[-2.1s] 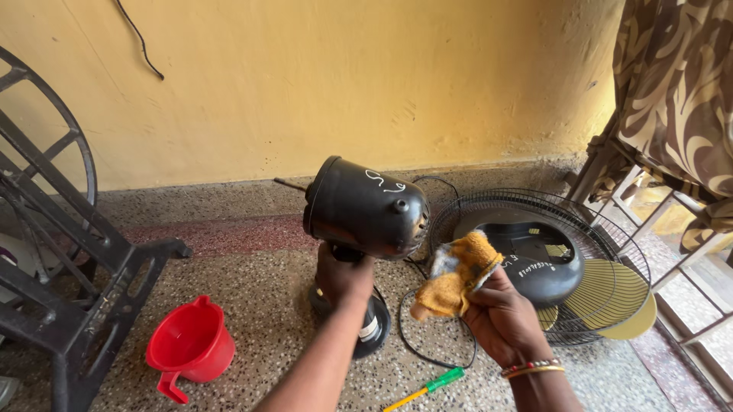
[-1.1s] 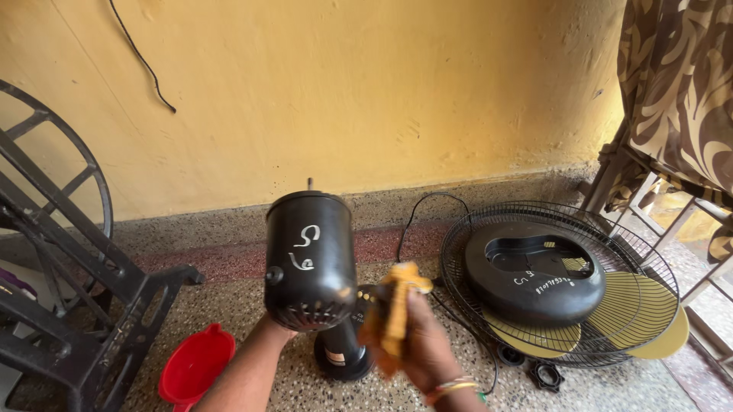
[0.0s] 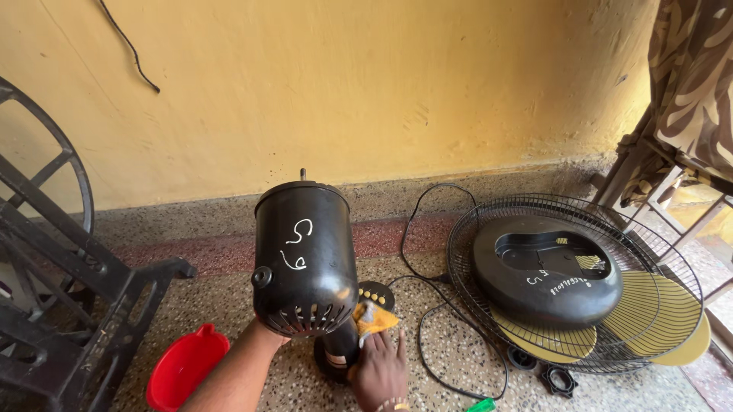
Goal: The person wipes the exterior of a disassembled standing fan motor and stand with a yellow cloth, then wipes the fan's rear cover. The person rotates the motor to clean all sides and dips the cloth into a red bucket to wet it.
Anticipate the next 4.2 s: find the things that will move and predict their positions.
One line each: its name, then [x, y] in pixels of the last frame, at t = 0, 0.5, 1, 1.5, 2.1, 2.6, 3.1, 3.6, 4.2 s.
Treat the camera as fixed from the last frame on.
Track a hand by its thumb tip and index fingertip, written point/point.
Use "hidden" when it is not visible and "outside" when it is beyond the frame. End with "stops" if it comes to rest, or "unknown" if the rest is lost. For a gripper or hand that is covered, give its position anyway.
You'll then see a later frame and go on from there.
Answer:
black fan motor with stand: [312, 284] [318, 275] [323, 267] [326, 280] [319, 280] [323, 282] [320, 281] [308, 286] [304, 288]
yellow cloth: [373, 319] [378, 300] [347, 353] [392, 295] [342, 277] [378, 276] [332, 319] [335, 309] [379, 276]
left hand: [332, 300]/[324, 296] [334, 299]/[328, 297] [336, 297]/[332, 296] [348, 302]/[348, 303] [339, 292]/[343, 297] [241, 220]/[241, 243] [361, 229]/[258, 197] [325, 277]/[256, 174] [326, 252]/[261, 190]
right hand: [366, 350]/[367, 323] [368, 332]/[369, 311] [339, 374]/[341, 368] [403, 289]/[393, 273] [360, 234]/[336, 240] [396, 243]/[381, 249] [307, 302]/[330, 249] [304, 302]/[320, 277] [373, 287]/[371, 268]

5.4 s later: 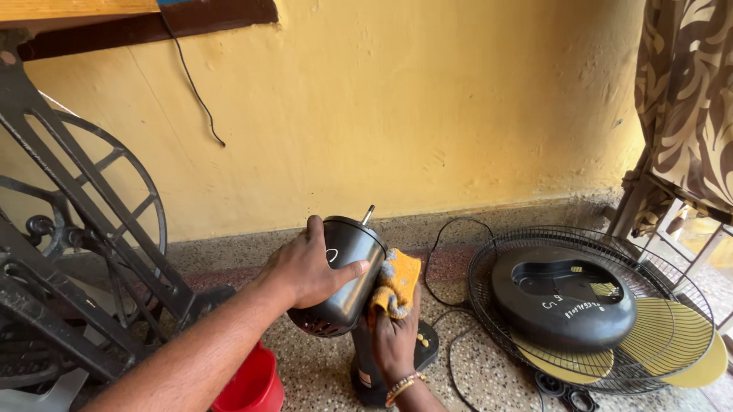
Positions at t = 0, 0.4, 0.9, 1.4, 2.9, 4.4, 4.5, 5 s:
black fan motor with stand: [346, 303] [348, 303] [343, 303] [350, 304] [335, 305] [348, 277] [352, 275] [341, 300]
yellow cloth: [396, 284] [405, 308] [384, 290] [415, 348] [383, 252] [332, 320] [340, 327] [424, 304]
left hand: [363, 268]/[314, 218] [359, 263]/[316, 224] [353, 255]/[310, 217] [355, 249]/[314, 220] [349, 221]/[320, 228] [342, 214]/[324, 233] [347, 216]/[323, 230] [345, 211]/[312, 213]
right hand: [384, 301]/[395, 276] [425, 299]/[410, 293] [362, 302]/[362, 288] [425, 337]/[416, 332] [374, 274]/[369, 254] [320, 347]/[308, 316] [336, 363]/[316, 338] [427, 312]/[420, 295]

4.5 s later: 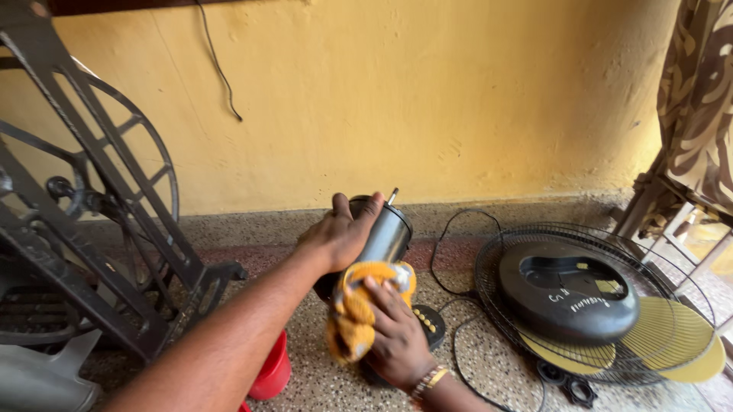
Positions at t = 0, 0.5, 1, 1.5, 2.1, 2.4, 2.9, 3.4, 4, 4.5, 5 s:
black fan motor with stand: [376, 254] [365, 278] [376, 261] [373, 284] [370, 292] [367, 262] [360, 271] [361, 288] [368, 285] stops
yellow cloth: [364, 303] [443, 286] [372, 292] [422, 309] [380, 254] [348, 305] [378, 274] [380, 257] [401, 281] [386, 325] [430, 368]
left hand: [378, 196]/[347, 209] [376, 190]/[336, 192] [385, 213]/[343, 188] [387, 215]/[342, 188] [382, 196]/[338, 193] [384, 193]/[336, 185] [383, 200]/[341, 199] [387, 202]/[342, 203] [392, 208]/[343, 200] [388, 210]/[341, 201] [390, 207]/[341, 194]
right hand: [359, 337]/[342, 312] [446, 294]/[438, 278] [356, 344]/[331, 322] [443, 293]/[439, 280] [383, 261]/[391, 228] [355, 324]/[360, 287] [392, 262]/[387, 255] [371, 244]/[380, 206] [421, 245]/[390, 254] [393, 311]/[388, 298] [455, 333]/[426, 329]

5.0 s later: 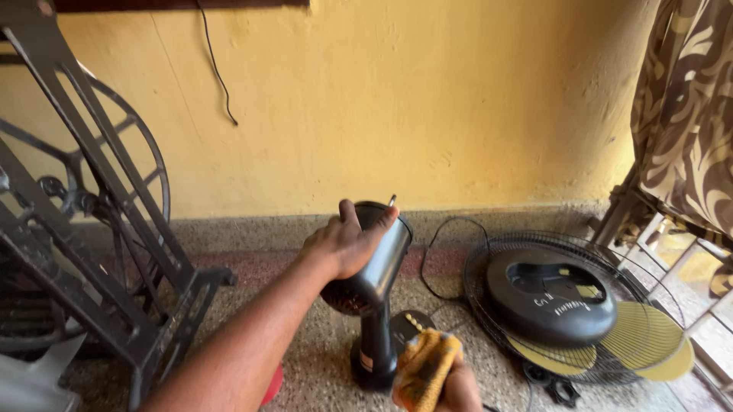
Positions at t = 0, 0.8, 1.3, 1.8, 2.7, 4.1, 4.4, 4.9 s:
black fan motor with stand: [369, 288] [376, 254] [366, 290] [360, 285] [342, 265] [395, 263] [406, 266] [396, 264]
yellow cloth: [425, 368] [358, 295] [444, 360] [451, 361] [449, 302] [444, 305] [466, 307] [453, 305]
left hand: [389, 213]/[339, 201] [372, 198]/[335, 205] [394, 223]/[336, 201] [363, 336]/[337, 322] [374, 258]/[350, 247] [413, 279]/[398, 253] [421, 275]/[408, 260] [405, 272]/[397, 266]
right hand: [448, 335]/[420, 331] [349, 342]/[337, 318] [486, 335]/[457, 329] [467, 322]/[447, 330] [451, 298]/[438, 300] [421, 325]/[431, 288] [438, 303]/[443, 294] [464, 284]/[452, 287]

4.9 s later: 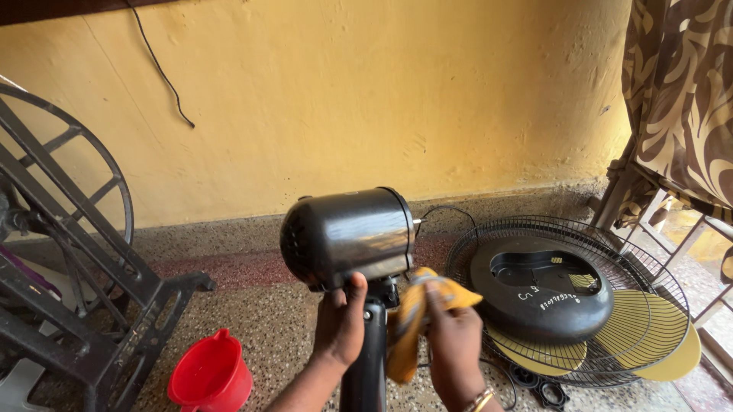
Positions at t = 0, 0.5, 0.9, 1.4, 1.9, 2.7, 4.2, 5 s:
black fan motor with stand: [353, 269] [353, 268] [357, 277] [352, 269] [363, 271] [338, 281] [337, 261] [341, 283]
yellow cloth: [421, 311] [395, 309] [404, 310] [384, 310] [394, 318] [414, 325] hidden [426, 308]
left hand: [354, 280]/[361, 268] [347, 279]/[370, 281] [350, 287]/[374, 295] [339, 301]/[370, 283] [348, 306]/[388, 287] [323, 300]/[345, 270] [360, 314]/[380, 289] [313, 275]/[366, 310]
right hand: [433, 287]/[422, 290] [384, 327]/[384, 306] [396, 313]/[390, 310] [365, 326]/[373, 300] [377, 324]/[376, 301] [390, 318]/[398, 311] outside/[347, 369] [419, 306]/[414, 294]

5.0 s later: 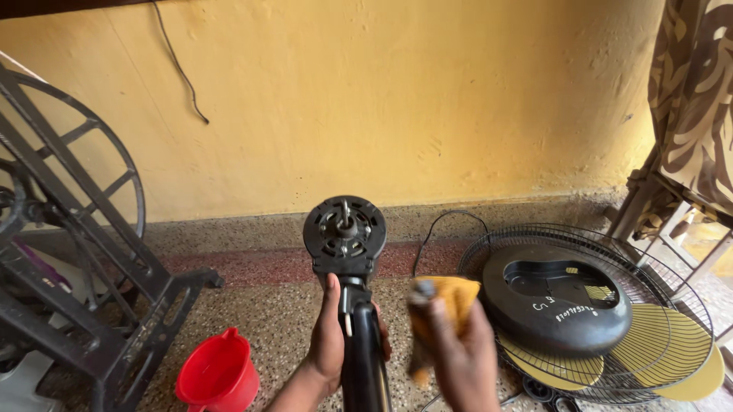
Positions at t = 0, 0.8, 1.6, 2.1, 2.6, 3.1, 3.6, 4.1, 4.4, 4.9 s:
black fan motor with stand: [353, 284] [377, 287] [372, 278] [361, 272] [337, 240] [314, 232] [311, 199] [284, 187] [272, 188] [267, 201]
yellow cloth: [439, 311] [403, 322] [395, 317] [431, 327] [371, 339] [465, 331] [353, 365] [439, 368] [452, 359] [451, 361]
left hand: [326, 275]/[378, 312] [356, 287]/[400, 309] [346, 279]/[402, 303] [339, 264]/[381, 300] [312, 220]/[355, 259] [304, 182]/[315, 196] [324, 157]/[318, 167] [297, 164]/[285, 156] [290, 195]/[287, 178] [278, 211]/[280, 191]
right hand: [432, 310]/[426, 297] [402, 320]/[401, 309] [397, 331]/[393, 321] [449, 296]/[424, 285] [387, 375]/[367, 375] [452, 305]/[443, 287] outside/[329, 404] [437, 339]/[437, 342] [437, 366]/[443, 360] [446, 345]/[457, 359]

